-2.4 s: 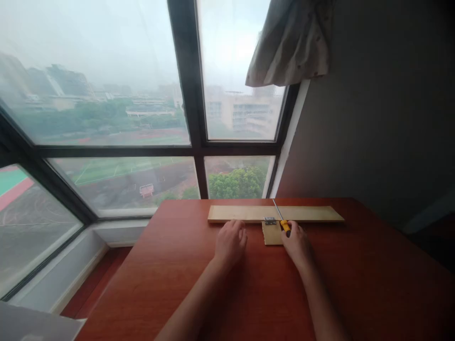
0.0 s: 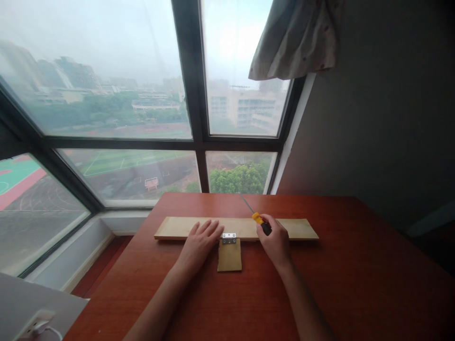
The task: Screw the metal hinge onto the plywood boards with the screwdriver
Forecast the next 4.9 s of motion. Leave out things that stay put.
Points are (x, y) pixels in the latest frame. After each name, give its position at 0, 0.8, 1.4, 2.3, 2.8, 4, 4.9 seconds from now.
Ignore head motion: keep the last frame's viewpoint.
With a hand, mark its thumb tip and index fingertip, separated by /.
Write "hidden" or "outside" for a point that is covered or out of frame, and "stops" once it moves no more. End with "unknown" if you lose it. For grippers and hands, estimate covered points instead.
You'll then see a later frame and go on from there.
yellow and black screwdriver: (257, 218) (260, 219) (259, 220) (257, 222) (257, 222) (259, 231) (249, 231)
left hand: (213, 238)/(223, 229) (222, 245)/(219, 254) (229, 251)/(222, 253) (232, 253)/(234, 246) stops
right hand: (261, 225)/(260, 217) (264, 226)/(263, 219) (263, 227)/(261, 221) (262, 229)/(260, 222) (261, 228)/(259, 222) (271, 219)/(274, 208) (252, 221)/(253, 217)

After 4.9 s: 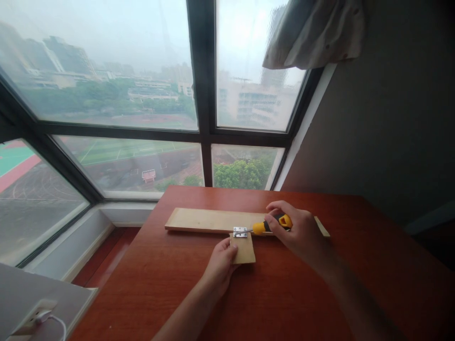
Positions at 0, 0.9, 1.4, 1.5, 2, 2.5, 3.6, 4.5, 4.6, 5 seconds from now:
yellow and black screwdriver: (264, 226) (246, 214) (246, 214) (243, 213) (246, 213) (250, 214) stops
right hand: (268, 216)/(267, 212) (248, 211)/(236, 196) (245, 204)/(237, 189) (246, 210)/(234, 190) (250, 207)/(244, 194) (253, 204)/(248, 194) (249, 206)/(244, 196) (250, 206)/(245, 197) (253, 210)/(245, 196) (246, 206)/(246, 199)

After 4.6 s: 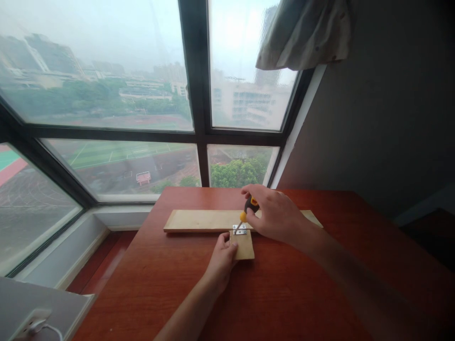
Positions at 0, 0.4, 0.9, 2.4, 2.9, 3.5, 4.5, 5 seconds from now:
right hand: (250, 208)/(242, 195) (243, 204)/(243, 198) (239, 207)/(242, 200) (251, 210)/(242, 195) (249, 208)/(242, 196) (252, 215)/(240, 198) (251, 212)/(242, 196) (245, 207)/(243, 195)

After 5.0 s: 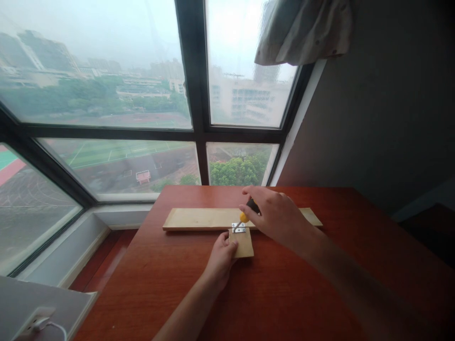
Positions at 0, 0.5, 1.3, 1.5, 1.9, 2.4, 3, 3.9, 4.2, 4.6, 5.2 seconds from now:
right hand: (244, 205)/(242, 193) (244, 205)/(244, 193) (255, 210)/(243, 195) (254, 210)/(242, 195) (248, 202)/(243, 193) (239, 202)/(235, 186) (243, 198)/(240, 187) (245, 194)/(240, 185) (240, 193)/(241, 185) (239, 195)/(238, 182) (244, 196)/(238, 187)

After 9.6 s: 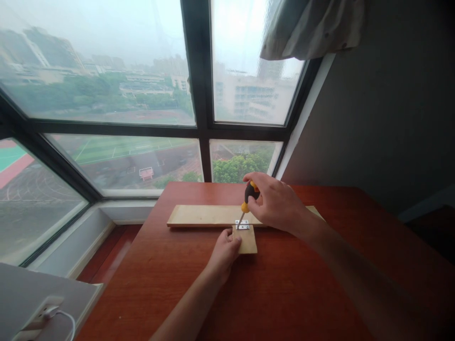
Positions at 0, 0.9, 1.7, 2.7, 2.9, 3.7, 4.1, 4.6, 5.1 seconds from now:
right hand: (250, 197)/(244, 182) (245, 194)/(245, 183) (250, 197)/(243, 181) (246, 188)/(239, 174) (238, 186)/(235, 177) (243, 183)/(242, 177) (243, 187)/(241, 179) (246, 190)/(243, 181) (248, 186)/(246, 178)

